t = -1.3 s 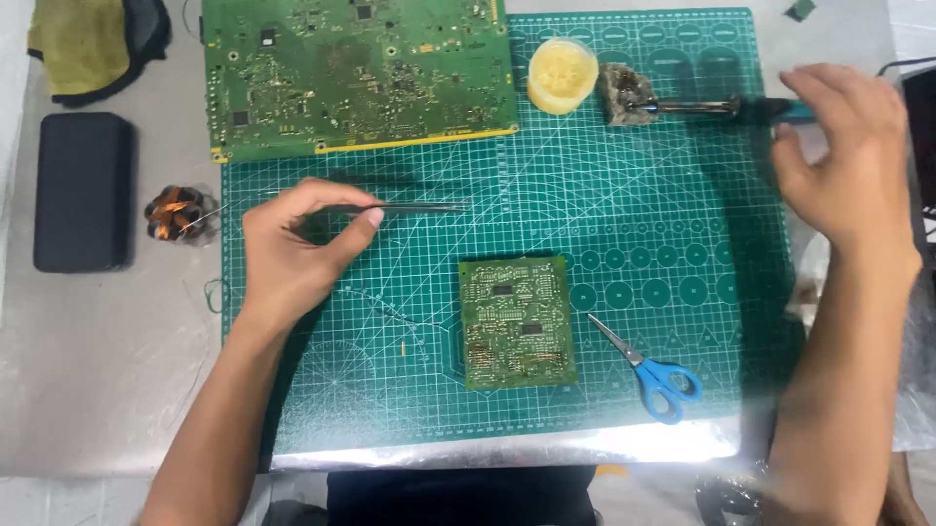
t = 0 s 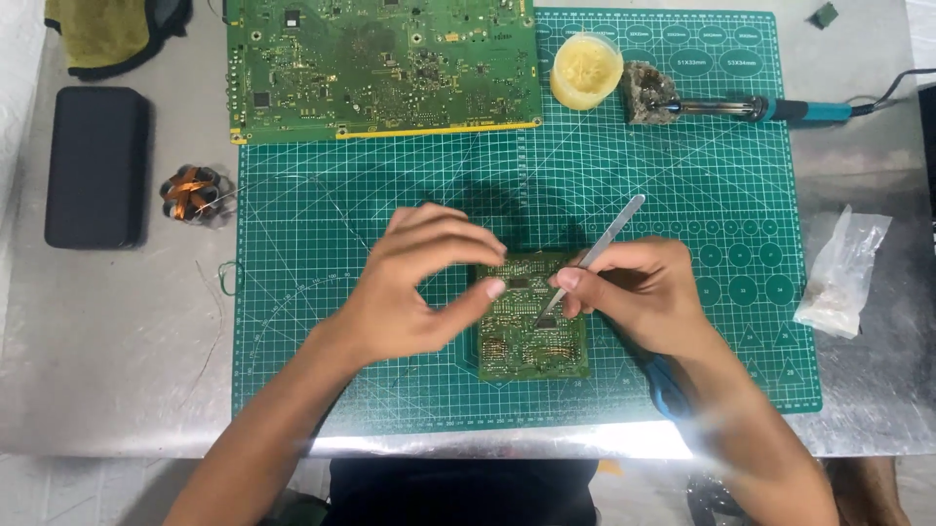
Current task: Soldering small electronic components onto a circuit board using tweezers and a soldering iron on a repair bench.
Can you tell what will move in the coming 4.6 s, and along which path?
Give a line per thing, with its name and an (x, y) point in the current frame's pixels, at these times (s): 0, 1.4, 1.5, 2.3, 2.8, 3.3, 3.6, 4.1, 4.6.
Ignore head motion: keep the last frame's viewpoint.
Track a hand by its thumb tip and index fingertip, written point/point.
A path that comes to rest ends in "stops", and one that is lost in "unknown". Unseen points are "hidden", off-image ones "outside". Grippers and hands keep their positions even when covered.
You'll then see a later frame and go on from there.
metal tweezers: (592, 256) (632, 219) (652, 229) (652, 239) (637, 241) (624, 255) (622, 244) (652, 232) (624, 258)
left hand: (505, 289)/(502, 271) (409, 227)/(439, 172) (418, 219)/(441, 178) (450, 223)/(457, 259) (401, 182)/(403, 241) (494, 277)/(504, 267) (402, 188)/(415, 174) (358, 216)/(373, 201) (368, 220)/(390, 242)
right hand: (564, 283)/(557, 285) (589, 244)/(602, 260) (607, 261)/(613, 263) (591, 260)/(604, 267) (580, 264)/(594, 266) (577, 270)/(588, 266) (584, 252)/(579, 248) (617, 234)/(612, 246) (585, 276)/(579, 274)

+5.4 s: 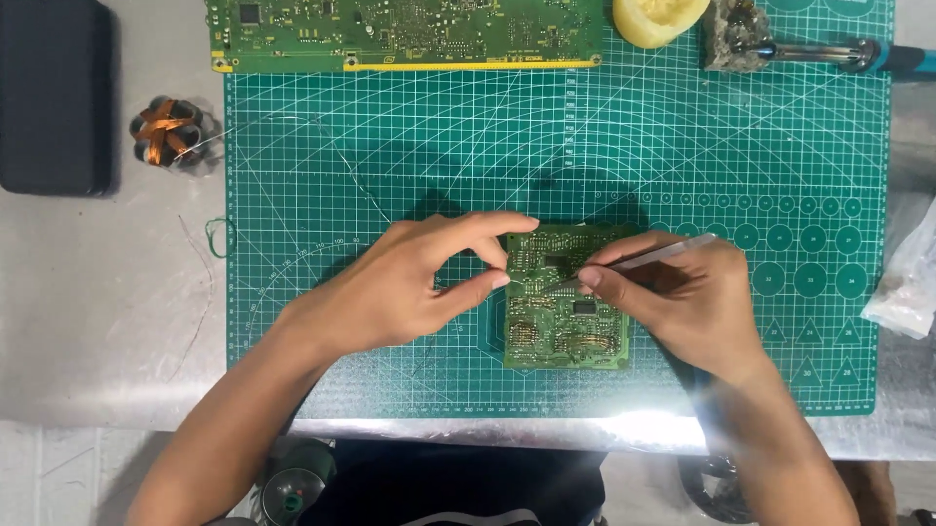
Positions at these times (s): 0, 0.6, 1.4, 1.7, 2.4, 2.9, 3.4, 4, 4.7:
metal tweezers: (632, 263) (624, 261) (615, 263) (614, 264) (617, 265) (618, 265) (628, 279) (632, 281) (608, 294)
left hand: (501, 282)/(535, 226) (503, 298)/(539, 227) (503, 295)/(537, 229) (506, 297)/(537, 231) (505, 298)/(541, 240) (503, 309)/(548, 244) (488, 289)/(488, 243) (513, 356)/(537, 272) (504, 376)/(529, 287)
right hand: (590, 280)/(593, 286) (582, 276)/(594, 284) (576, 277)/(583, 278) (575, 277)/(586, 278) (579, 278)/(600, 298) (581, 281)/(589, 276) (584, 305)/(586, 281) (645, 298)/(634, 276) (590, 311)/(577, 285)

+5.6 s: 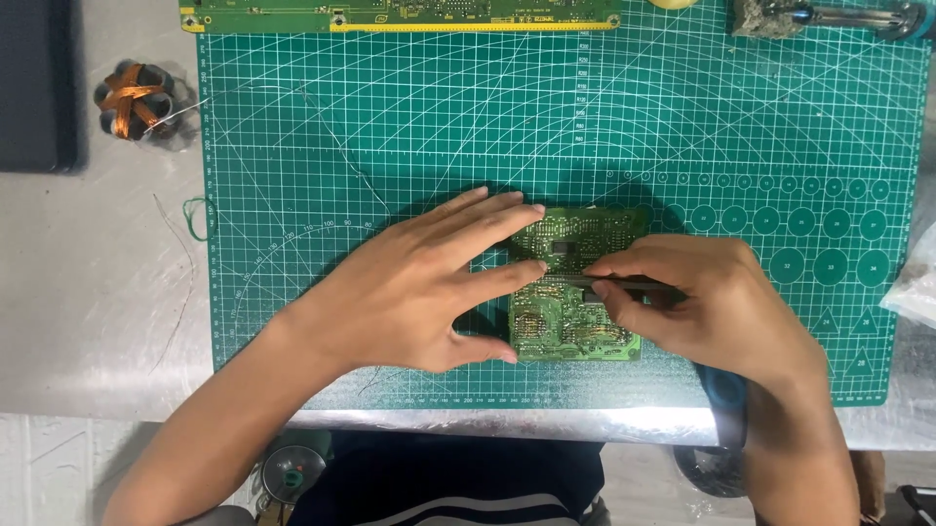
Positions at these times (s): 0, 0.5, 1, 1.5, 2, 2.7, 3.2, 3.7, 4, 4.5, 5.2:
metal tweezers: (622, 282) (627, 284) (629, 280) (643, 295) (638, 291) (637, 285) (652, 290) (655, 279) (656, 276) (654, 279) (643, 292)
small green circuit board: (576, 283) (576, 284) (575, 284) (583, 277) (587, 272) (592, 267) (596, 268) (600, 271) (599, 272) (600, 272) (589, 246)
left hand: (512, 368)/(536, 272) (510, 367)/(538, 268) (508, 366)/(536, 270) (541, 352)/(540, 270) (544, 335)/(543, 270) (542, 328)/(552, 261) (565, 365)/(573, 243) (552, 367)/(577, 241) (549, 366)/(566, 258) (551, 364)/(566, 253) (574, 339)/(543, 242)
right hand: (599, 297)/(584, 270) (604, 293)/(591, 271) (612, 288)/(600, 270) (614, 309)/(609, 289) (610, 303)/(600, 285) (612, 297)/(601, 279) (636, 301)/(627, 282) (630, 293)/(617, 271) (632, 287)/(618, 262) (627, 289)/(613, 264) (619, 293)/(622, 279)

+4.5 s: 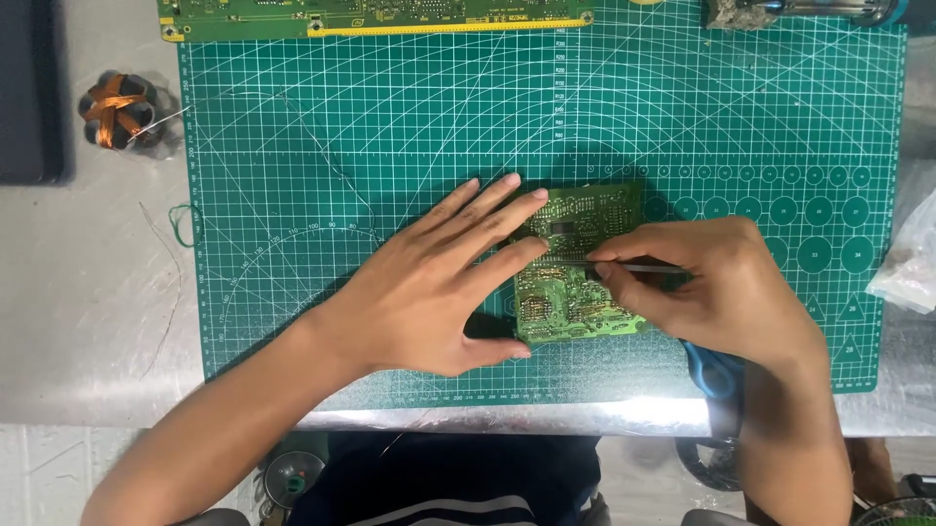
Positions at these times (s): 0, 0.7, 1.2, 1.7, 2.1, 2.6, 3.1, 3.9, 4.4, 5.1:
metal tweezers: (632, 267) (618, 279) (596, 278) (600, 284) (598, 279) (606, 278) (605, 278) (608, 279) (638, 247) (622, 239)
small green circuit board: (581, 263) (568, 237) (568, 235) (567, 236) (569, 236) (568, 236) (569, 235) (569, 236) (557, 215) (574, 248)
left hand: (532, 354)/(544, 245) (554, 330)/(519, 233) (538, 303)/(521, 249) (519, 279)/(517, 258) (527, 289)/(521, 264) (526, 289)/(521, 264) (527, 290)/(519, 262) (528, 291)/(524, 258) (514, 273)/(509, 226) (529, 332)/(548, 180)
right hand: (605, 278)/(591, 253) (596, 282)/(599, 268) (586, 287)/(590, 282) (592, 290)/(600, 285) (587, 292)/(591, 279) (588, 285)/(586, 272) (593, 283)/(582, 266) (590, 281)/(584, 267) (620, 258)/(618, 237) (607, 243)/(602, 225)

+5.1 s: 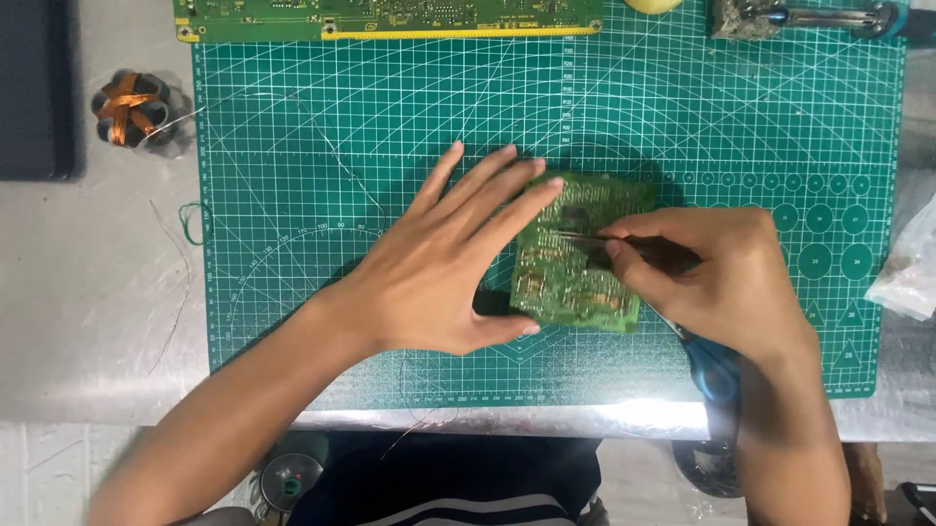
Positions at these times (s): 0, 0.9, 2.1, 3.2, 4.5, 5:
metal tweezers: (632, 243) (634, 256) (729, 224) (722, 239) hidden hidden
teal and black soldering iron: hidden hidden hidden outside (740, 217) (731, 224)
left hand: (537, 333)/(558, 184) (538, 343)/(566, 196) (547, 363)/(562, 201) (445, 269)/(453, 277) (485, 263)/(512, 240) (507, 244)/(541, 222)
right hand: (615, 247)/(610, 229) (616, 261)/(604, 238) (711, 234)/(702, 211) outside (908, 158)/(830, 171) (889, 174)/(821, 186)

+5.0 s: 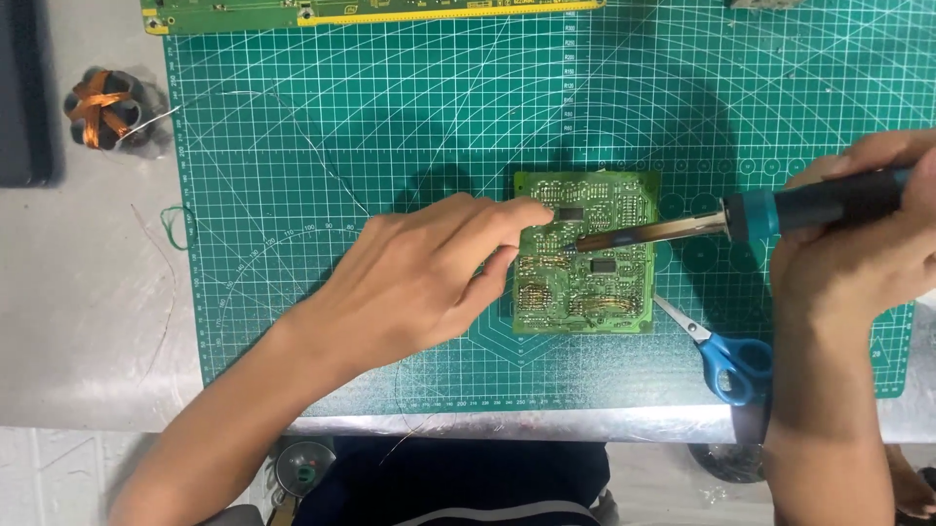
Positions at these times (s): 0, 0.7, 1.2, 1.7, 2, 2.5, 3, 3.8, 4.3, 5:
teal and black soldering iron: (750, 216) (733, 213) (733, 212) (733, 212) (731, 212) (729, 213) (727, 212) (737, 213) stops
left hand: (502, 246)/(538, 222) (497, 248)/(538, 216) (499, 248)/(538, 221) (500, 246)/(540, 219) (500, 252)/(542, 220) (503, 252)/(547, 222) (504, 250)/(544, 220) (519, 330)/(547, 239) (520, 348)/(537, 242) (522, 349)/(533, 246)
right hand: (935, 158)/(854, 171) (914, 149)/(829, 169) (920, 148)/(833, 169) (913, 148)/(828, 170) (920, 150)/(825, 175) (922, 154)/(805, 196) (920, 153)/(817, 183) (926, 147)/(838, 171) (913, 150)/(833, 169) (909, 151)/(837, 171)

